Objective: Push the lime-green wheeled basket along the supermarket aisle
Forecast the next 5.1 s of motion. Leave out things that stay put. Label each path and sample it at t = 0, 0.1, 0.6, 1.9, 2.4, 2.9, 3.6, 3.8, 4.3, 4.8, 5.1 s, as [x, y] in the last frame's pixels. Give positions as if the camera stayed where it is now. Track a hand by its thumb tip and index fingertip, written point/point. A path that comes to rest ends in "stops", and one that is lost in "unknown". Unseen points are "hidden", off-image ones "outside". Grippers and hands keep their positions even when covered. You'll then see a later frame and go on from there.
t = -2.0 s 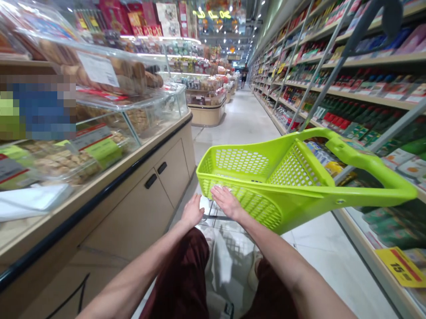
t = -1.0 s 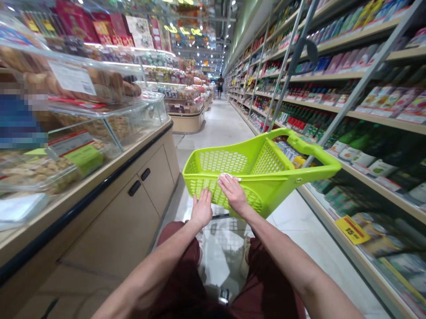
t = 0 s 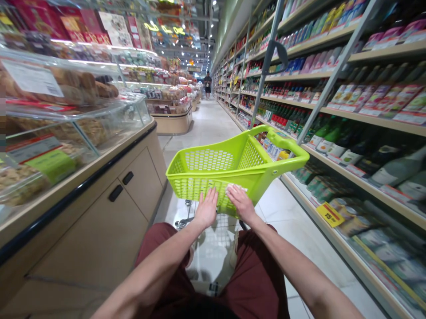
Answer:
crumpled white wipe: [234, 189] [237, 183] [249, 183] [213, 177] [189, 176] [169, 175] [181, 173] [216, 169] [231, 166] [213, 158] [208, 160]
left hand: [212, 210]/[218, 194] [215, 208]/[221, 192] [222, 208]/[230, 192] [191, 202]/[197, 186] [176, 203]/[181, 186] [160, 205]/[163, 188] [166, 194]/[168, 178] [177, 191]/[179, 174] [202, 187]/[205, 172] [216, 162]/[215, 153] [238, 172]/[245, 163]
right hand: [233, 202]/[225, 196] [237, 197]/[228, 191] [249, 196]/[243, 188] [211, 189]/[203, 183] [190, 189]/[181, 184] [169, 192]/[161, 187] [179, 182]/[173, 177] [213, 177]/[207, 172] [229, 177]/[221, 169] [229, 168]/[230, 148] [248, 170]/[239, 159]

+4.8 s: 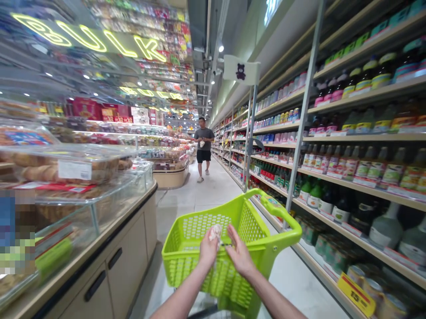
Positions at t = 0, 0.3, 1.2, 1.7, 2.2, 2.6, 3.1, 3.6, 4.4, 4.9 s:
lime-green wheeled shopping basket: [225, 248] [227, 249] [223, 232] [224, 226] [227, 228] [228, 226] [226, 227] [227, 229] [224, 230] [224, 233]
crumpled white wipe: [215, 233] [211, 234] [199, 236] [199, 234] [206, 235] [205, 238] [214, 234] [228, 233] [214, 249] [243, 232]
left hand: [219, 237]/[217, 226] [240, 247]/[246, 236] [194, 248]/[202, 237] [192, 248]/[202, 236] [203, 245]/[210, 235] [199, 250]/[208, 238] [207, 249]/[218, 236] [224, 249]/[234, 236] [213, 256]/[216, 237] [202, 261]/[206, 242]
right hand: [232, 245]/[231, 225] [250, 245]/[240, 231] [236, 239]/[232, 232] [226, 243]/[223, 233] [228, 250]/[225, 235] [230, 252]/[226, 235] [237, 247]/[233, 233] [237, 247]/[234, 232] [214, 253]/[214, 234] [246, 243]/[240, 235]

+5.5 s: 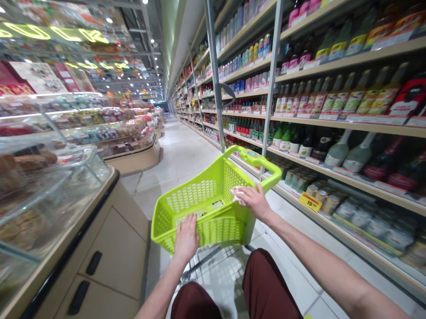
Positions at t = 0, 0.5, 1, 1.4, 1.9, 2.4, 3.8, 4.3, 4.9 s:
lime-green wheeled shopping basket: [210, 200] [211, 200] [212, 197] [213, 192] [215, 187] [213, 182] [210, 184] [214, 184] [214, 185]
crumpled white wipe: [238, 194] [229, 198] [243, 186] [226, 191] [212, 201] [208, 215] [196, 214] [218, 212] [217, 219]
left hand: [194, 234]/[196, 216] [196, 231]/[195, 214] [192, 231]/[184, 216] [190, 234]/[186, 218] [201, 237]/[199, 219] [206, 208]/[213, 206] [196, 218]/[200, 210] [215, 219]/[220, 211] [216, 224]/[221, 216]
right hand: [242, 200]/[236, 197] [235, 205]/[229, 201] [245, 191]/[239, 186] [229, 198]/[223, 192] [211, 216]/[203, 213] [213, 210]/[209, 201] [227, 224]/[219, 206] [233, 218]/[228, 205] [232, 215]/[235, 203]

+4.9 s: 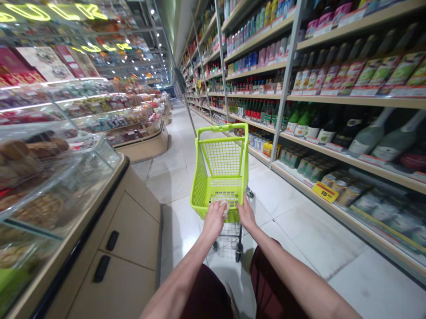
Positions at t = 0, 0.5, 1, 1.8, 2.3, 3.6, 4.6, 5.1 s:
lime-green wheeled shopping basket: [221, 174] [219, 174] [217, 174] [217, 177] [220, 179] [220, 184] stops
crumpled white wipe: [224, 208] [199, 205] [226, 208] [237, 205] [239, 206] [233, 214] [250, 207] [228, 216]
left hand: [223, 213]/[229, 205] [197, 212]/[203, 202] [223, 216]/[230, 202] [210, 227]/[209, 207] [209, 230]/[208, 210] [209, 239]/[208, 216] [211, 240]/[211, 217] [212, 241]/[212, 219]
right hand: [239, 204]/[243, 192] [242, 202]/[245, 191] [239, 205]/[241, 192] [243, 214]/[232, 204] [239, 213]/[231, 208] [237, 221]/[230, 216] [250, 217]/[242, 210] [228, 227]/[224, 219]

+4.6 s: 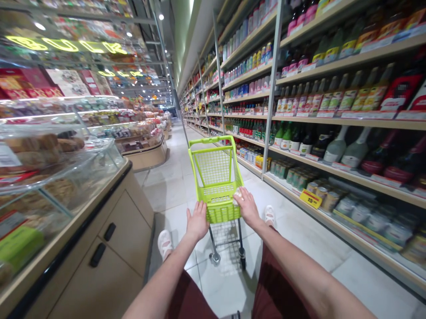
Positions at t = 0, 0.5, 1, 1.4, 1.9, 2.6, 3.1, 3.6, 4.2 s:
crumpled white wipe: [238, 195] [220, 202] [221, 199] [211, 205] [215, 224] [226, 226] [235, 219] [239, 211] [239, 215]
left hand: [205, 222]/[206, 204] [206, 223]/[206, 205] [206, 223]/[207, 205] [205, 240]/[203, 220] [215, 231]/[216, 222] [213, 238]/[211, 225] [225, 235]/[230, 219] [229, 231]/[235, 215] [220, 228]/[225, 210]
right hand: [238, 203]/[232, 197] [220, 211]/[217, 204] [226, 208]/[219, 202] [211, 222]/[205, 221] [223, 234]/[212, 225] [226, 232]/[221, 230] [235, 228]/[228, 225] [240, 223]/[234, 218] [242, 225]/[233, 218]

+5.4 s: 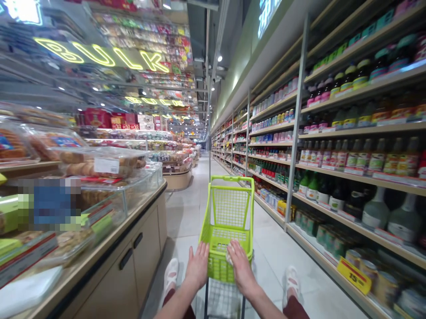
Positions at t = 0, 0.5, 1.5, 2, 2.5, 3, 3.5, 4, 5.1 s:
lime-green wheeled shopping basket: [228, 227] [229, 230] [231, 229] [232, 224] [232, 223] [231, 220] [225, 223] [220, 225] [216, 228]
crumpled white wipe: [230, 254] [235, 255] [215, 257] [230, 256] [233, 257] [240, 256] [234, 243] [226, 235] [210, 224]
left hand: [202, 263]/[208, 245] [212, 275]/[214, 253] [215, 267]/[219, 255] [226, 263]/[232, 257] [229, 262]/[236, 256] [237, 263]/[241, 256] [232, 254]/[239, 247] [224, 243]/[230, 236] [210, 231]/[216, 226]
right hand: [236, 258]/[227, 246] [242, 270]/[231, 248] [244, 266]/[241, 251] [249, 262]/[246, 248] [247, 263]/[242, 255] [255, 256]/[250, 251] [255, 252]/[252, 245] [253, 258]/[250, 256] [243, 258]/[242, 243]

